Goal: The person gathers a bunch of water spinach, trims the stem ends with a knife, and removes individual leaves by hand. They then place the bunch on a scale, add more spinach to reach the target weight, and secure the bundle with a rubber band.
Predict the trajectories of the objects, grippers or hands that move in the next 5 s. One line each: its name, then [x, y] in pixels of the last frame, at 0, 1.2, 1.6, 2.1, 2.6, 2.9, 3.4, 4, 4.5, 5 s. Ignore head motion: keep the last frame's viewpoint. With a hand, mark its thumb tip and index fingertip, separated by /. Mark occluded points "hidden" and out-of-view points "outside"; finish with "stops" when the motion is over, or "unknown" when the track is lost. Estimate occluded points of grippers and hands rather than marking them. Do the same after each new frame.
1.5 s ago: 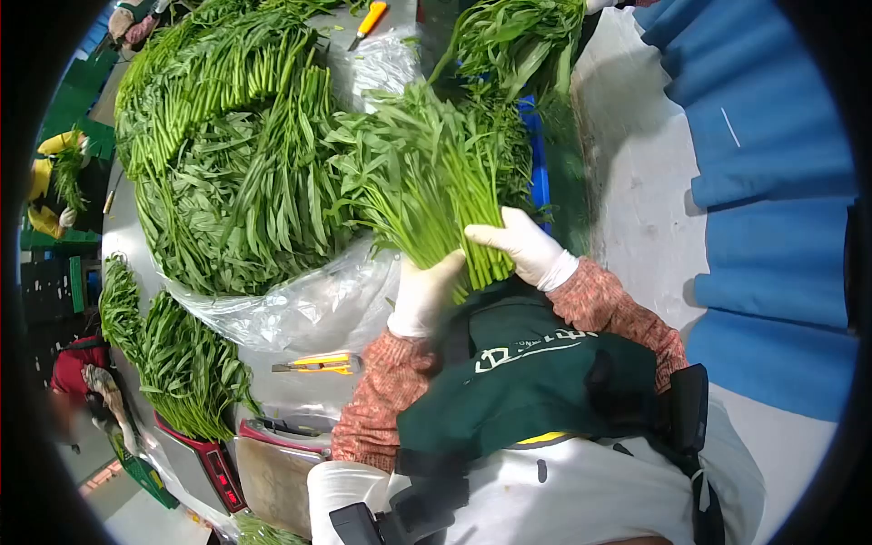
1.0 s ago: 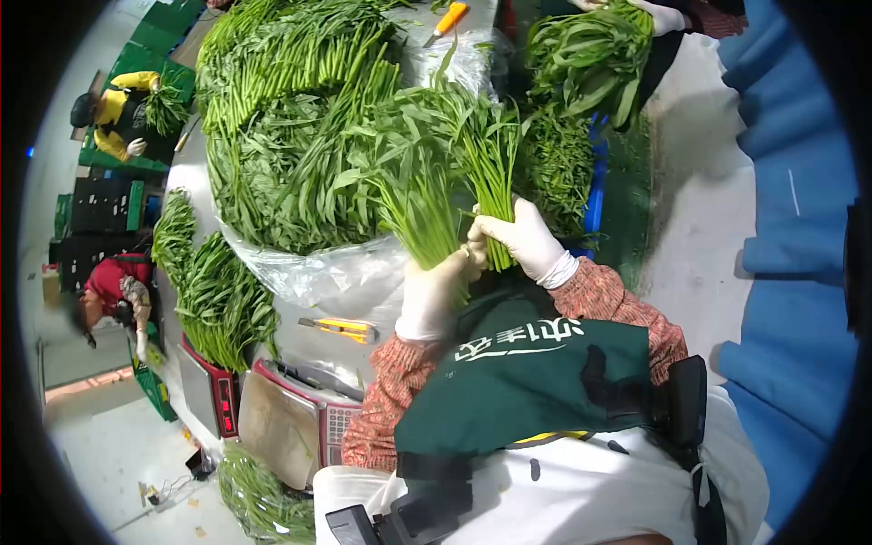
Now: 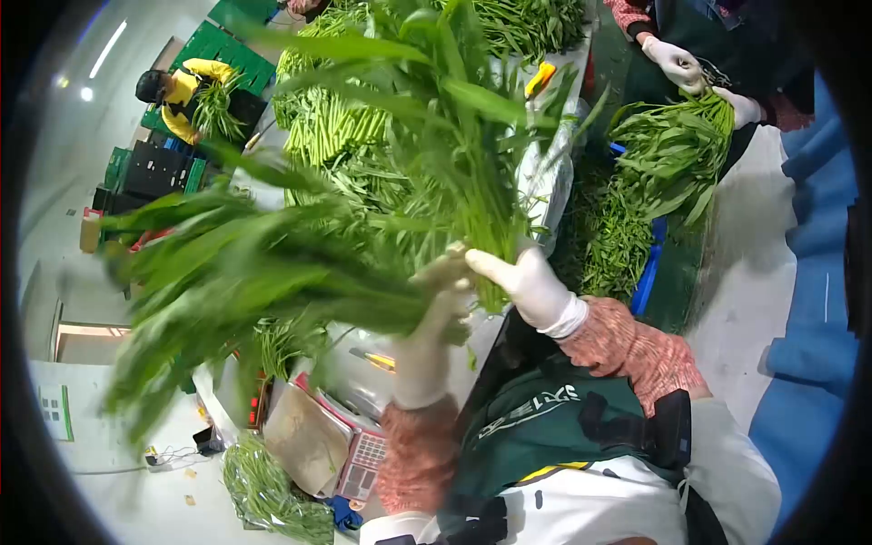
large water spinach bunch: [272, 279] [310, 303] [324, 292] [398, 262] [389, 264] [372, 263] [382, 275] [378, 286] [379, 287] [367, 303]
small water spinach bunch: [470, 157] [446, 219] [492, 243] [497, 231] stops
left hand: [450, 295]/[445, 265] [368, 343]/[373, 318] [378, 329]/[387, 302] [452, 316]/[458, 305] [446, 327]/[446, 301] [442, 336]/[438, 308] [450, 368]/[455, 328] [446, 359]/[440, 332] [447, 351]/[439, 336] [413, 339]/[420, 324]
right hand: [472, 254]/[465, 243] [462, 171]/[498, 162] [471, 191]/[502, 162] [442, 301]/[455, 304] [441, 313]/[444, 310] [435, 329]/[446, 322] [444, 361]/[454, 334] [477, 307]/[467, 301] [503, 313]/[498, 299] [505, 314]/[501, 293]

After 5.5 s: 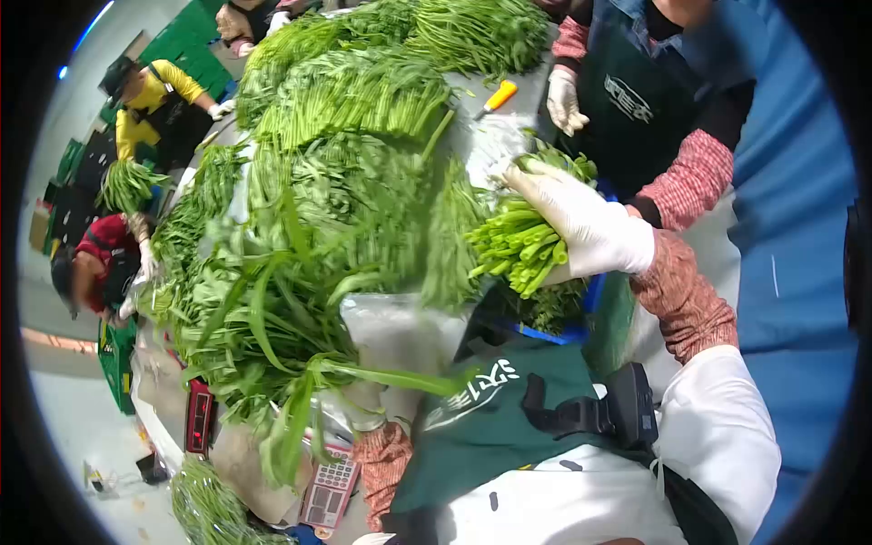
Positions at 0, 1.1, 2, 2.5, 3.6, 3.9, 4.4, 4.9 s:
large water spinach bunch: [279, 334] [252, 503] [245, 459] [247, 453] [256, 468] [259, 480] [265, 492] [257, 492]
water spinach bunch with trimmed stems: [529, 232] [477, 173] [265, 316] [264, 312] [249, 309] [196, 264] [140, 261] [175, 267]
left hand: [358, 358]/[345, 343] [275, 488]/[260, 479] [278, 461]/[260, 450] [283, 458]/[260, 445] [270, 462]/[253, 457] [246, 470]/[236, 464] [248, 466]/[233, 463] [238, 457]/[243, 456]
right hand: [546, 265]/[509, 167] [406, 206]/[391, 156] [212, 375]/[128, 325] [213, 361]/[142, 316] [195, 354]/[135, 328] [152, 332]/[105, 330] [132, 305]/[117, 317] [173, 321]/[159, 316]

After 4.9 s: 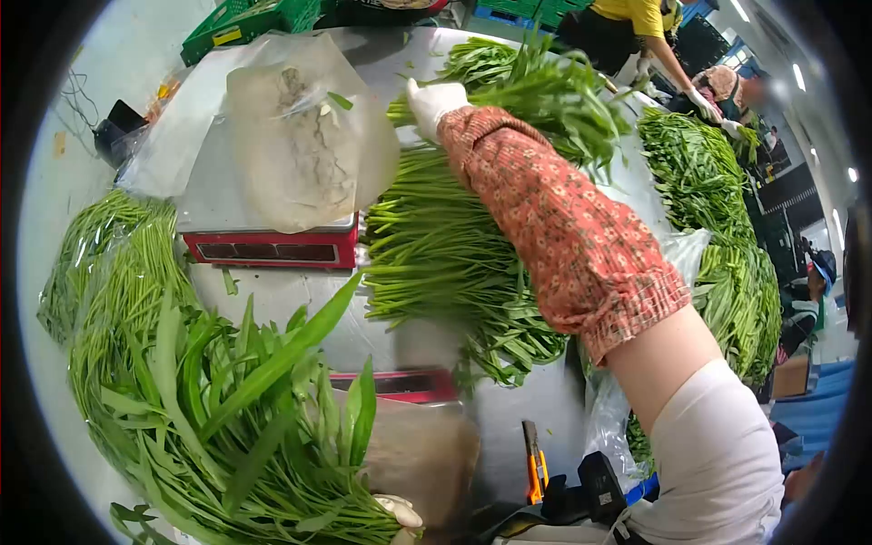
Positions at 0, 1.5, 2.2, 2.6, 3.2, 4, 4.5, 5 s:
large water spinach bunch: [238, 436] [473, 253] [473, 253] [473, 253] hidden hidden hidden hidden
water spinach bunch with trimmed stems: [511, 102] [535, 98] hidden hidden hidden hidden hidden hidden
left hand: [419, 530]/[408, 519] [520, 525]/[514, 478] outside/[558, 528] outside outside/[628, 543] outside/[640, 531] [683, 506]/[693, 483] [734, 394]/[736, 374]
right hand: [422, 116]/[415, 83] [456, 87]/[443, 66] [510, 400]/[506, 324] [609, 534]/[616, 508] [643, 520]/[648, 507] [659, 495]/[664, 477] [713, 451]/[717, 437] [728, 424]/[746, 411]

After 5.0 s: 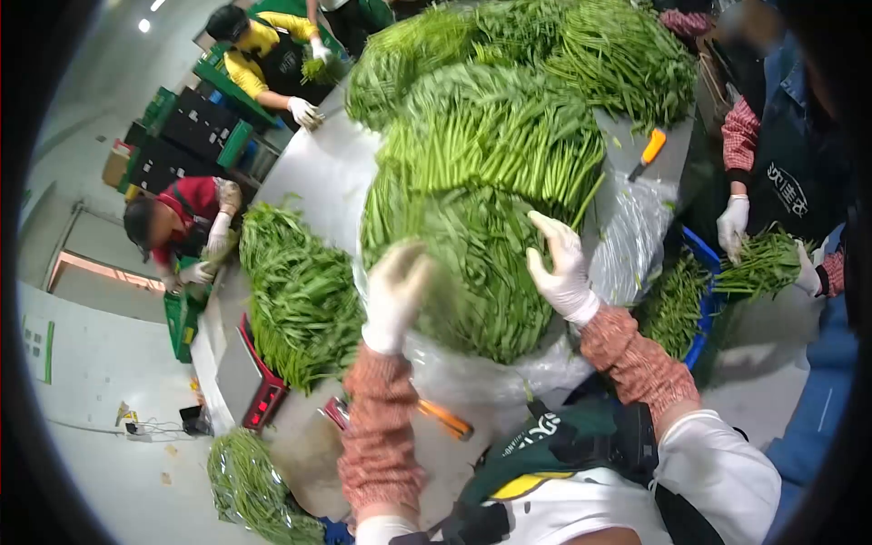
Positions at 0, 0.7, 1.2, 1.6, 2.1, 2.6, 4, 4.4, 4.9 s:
long leafy water spinach bunch: hidden hidden hidden hidden [503, 139] [509, 130] [533, 112] [471, 97] [470, 107]
single water spinach stalk: hidden hidden [452, 269] [499, 98] [550, 119] hidden hidden hidden hidden
left hand: [427, 264]/[420, 243] [405, 202]/[390, 203] [436, 292]/[427, 295] [363, 306]/[315, 272] [468, 223]/[458, 193] [516, 164]/[476, 140] [536, 137]/[522, 143] [484, 135]/[486, 132] [478, 142]/[482, 143]
right hand: [537, 251]/[538, 216] [524, 226]/[518, 192] [490, 267]/[463, 239] [558, 201]/[550, 202] [545, 149]/[545, 161] [529, 147]/[544, 160] [542, 142]/[537, 136] [476, 198]/[488, 153] [516, 139]/[502, 110]

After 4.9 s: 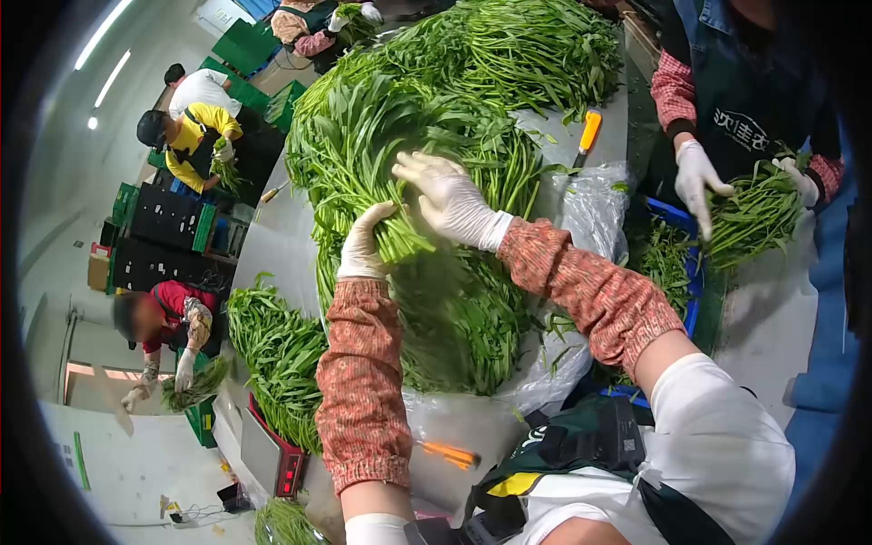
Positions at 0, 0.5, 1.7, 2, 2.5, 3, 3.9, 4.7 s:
long leafy water spinach bunch: [375, 170] [372, 168] [390, 318] [395, 353] [358, 434] [401, 402] [454, 432] [548, 410]
left hand: [389, 206]/[394, 204] [389, 206]/[392, 202] [424, 374]/[437, 368] [423, 403]/[430, 392] [425, 479]/[426, 458] [470, 459]/[449, 455] [495, 511]/[475, 488] [522, 475]/[484, 463]
right hand: [422, 193]/[399, 170] [412, 208]/[416, 196] [464, 444]/[463, 426] outside [494, 535]/[483, 493] [486, 498]/[495, 478] [512, 498]/[511, 486] [563, 495]/[562, 477]

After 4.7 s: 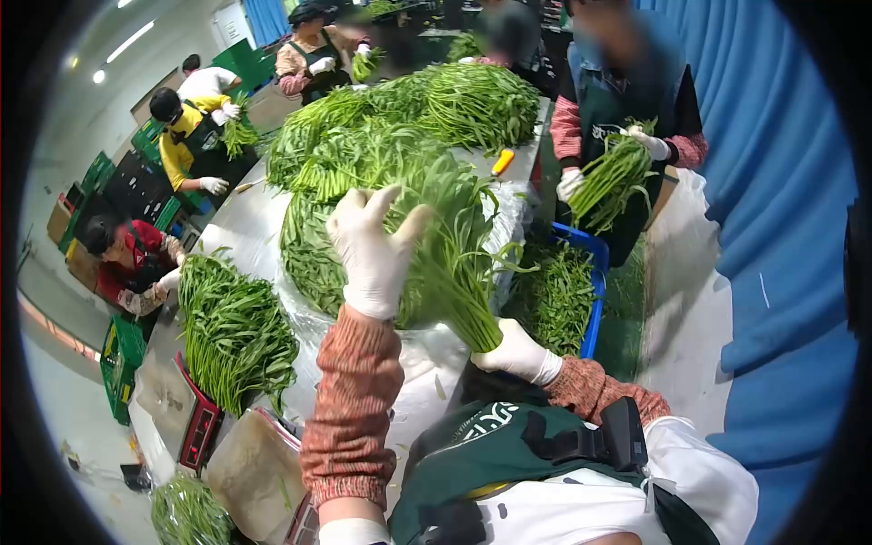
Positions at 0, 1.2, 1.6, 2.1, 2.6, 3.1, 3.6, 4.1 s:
long leafy water spinach bunch: [447, 252] [554, 270] [466, 273] [386, 323] [272, 453] [279, 480] [323, 436] [395, 385]
yellow-orange utility knife: [353, 388] [353, 388] [353, 388] [353, 388] [348, 397] [352, 394] [422, 349] [429, 349]
left hand: [423, 214]/[400, 194] [535, 325]/[572, 286] [503, 316]/[525, 282] [408, 340]/[401, 316] [202, 504]/[200, 490] [248, 491]/[233, 486] [305, 432]/[270, 414] [375, 374]/[356, 343]
right hand: [473, 361]/[469, 346] [553, 354]/[546, 344] [523, 362]/[508, 357] [441, 309]/[424, 360] [361, 411]/[360, 396] [376, 402]/[375, 391] [421, 368]/[415, 357] [433, 362]/[429, 347]

